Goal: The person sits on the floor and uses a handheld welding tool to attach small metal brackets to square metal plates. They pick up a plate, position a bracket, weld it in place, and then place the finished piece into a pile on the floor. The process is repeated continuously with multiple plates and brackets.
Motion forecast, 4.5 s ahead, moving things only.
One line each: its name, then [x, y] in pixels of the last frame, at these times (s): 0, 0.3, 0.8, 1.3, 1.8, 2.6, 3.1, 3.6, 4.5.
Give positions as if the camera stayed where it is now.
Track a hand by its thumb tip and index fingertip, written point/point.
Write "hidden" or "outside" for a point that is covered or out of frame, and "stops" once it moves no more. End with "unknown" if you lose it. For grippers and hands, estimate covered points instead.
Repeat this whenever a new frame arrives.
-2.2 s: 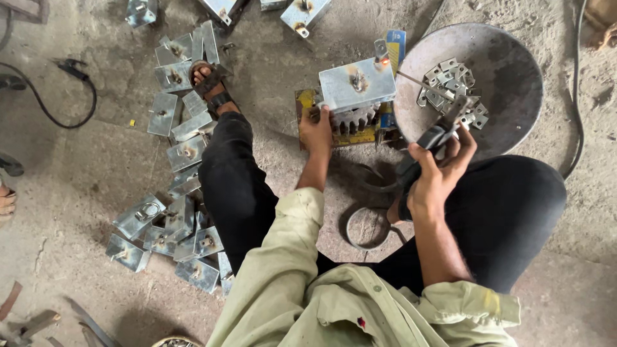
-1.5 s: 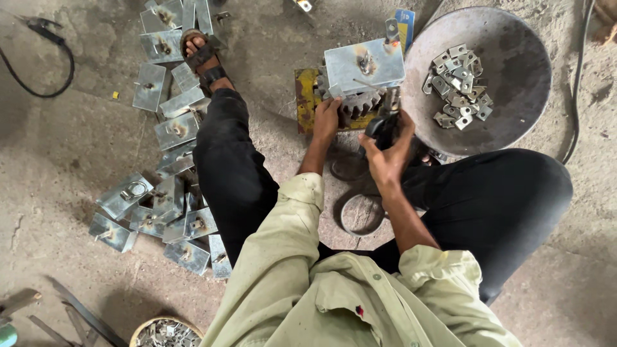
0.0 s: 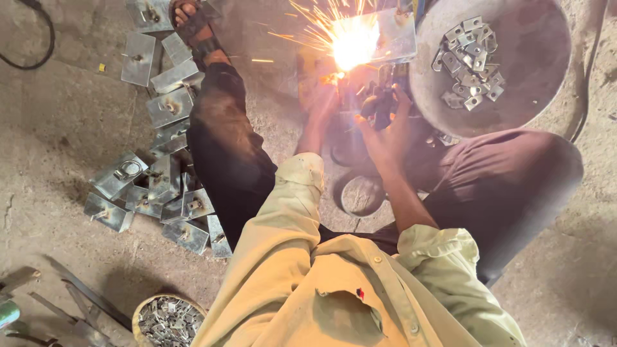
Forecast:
black welding electrode holder: [382, 104] [385, 100] [385, 100] [425, 98] [447, 111] [465, 93] [456, 89] [396, 94] [387, 99]
square metal plate with bracket: [376, 39] [377, 34] [377, 37] [374, 41] [374, 41] [353, 57] [353, 29] [325, 39] [331, 35]
small metal bracket: [339, 76] [340, 76] [340, 77] [340, 77] [344, 76] [365, 97] [366, 73] [368, 46] hidden
left hand: [336, 79]/[338, 83] [335, 74]/[337, 81] [336, 72]/[337, 80] [338, 75]/[341, 79] [335, 71]/[337, 81] [316, 80]/[319, 81] [342, 53]/[340, 39] [318, 73]/[315, 65] [329, 68]/[324, 57]
right hand: [358, 117]/[395, 84] [364, 112]/[394, 80] [360, 115]/[392, 80] [413, 99]/[444, 84] [481, 107]/[448, 95] [445, 99]/[485, 88] [420, 103]/[486, 82] [370, 123]/[418, 76] [368, 122]/[410, 76]

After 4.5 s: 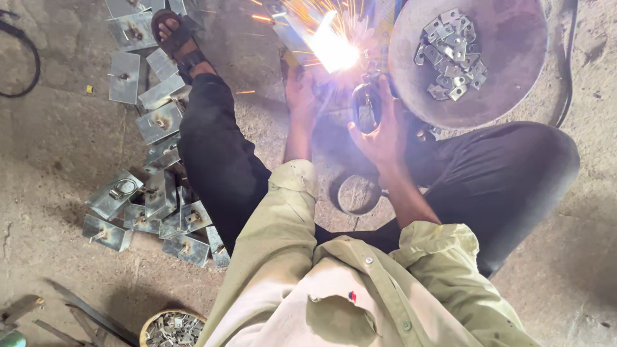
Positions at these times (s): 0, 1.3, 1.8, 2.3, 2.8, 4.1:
black welding electrode holder: [367, 101] [375, 97] [416, 84] [418, 97] [415, 106] [395, 90]
square metal plate with bracket: [310, 40] [314, 47] [308, 39] outside outside hidden
square metal plate: [163, 153] [163, 153] [163, 153] [163, 153] [163, 153] [160, 166]
left hand: [311, 74]/[305, 63] [311, 73]/[307, 64] [310, 73]/[306, 63] outside [179, 108]/[153, 99] [201, 155]/[184, 148]
right hand: [351, 125]/[387, 77] [356, 127]/[392, 78] [383, 102]/[438, 72] [392, 113]/[443, 81] [395, 120]/[434, 91] [386, 113]/[412, 78]

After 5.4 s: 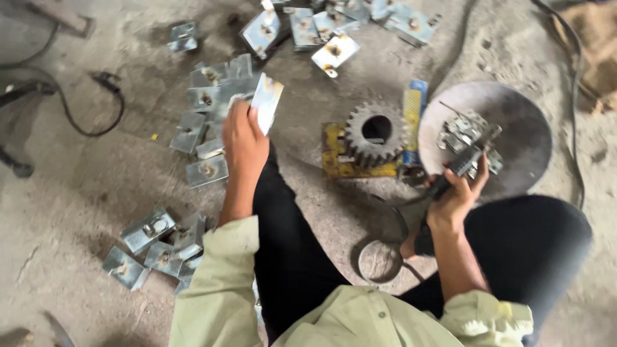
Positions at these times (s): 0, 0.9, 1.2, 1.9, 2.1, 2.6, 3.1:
black welding electrode holder: [461, 164] [587, 146] outside outside outside [613, 134] [478, 140]
square metal plate: [262, 103] [392, 105] [383, 102] [393, 102] stops
small metal bracket: hidden hidden hidden hidden hidden [462, 134] [364, 127]
left hand: [253, 112]/[251, 110] [356, 112]/[349, 110] [363, 116]/[357, 111] [470, 125]/[462, 111] [469, 129]/[462, 116] [456, 135]/[457, 134] [366, 130]/[367, 127]
right hand: [451, 176]/[485, 153] [575, 163]/[607, 140] outside outside outside [614, 150]/outside [459, 148]/[480, 134]

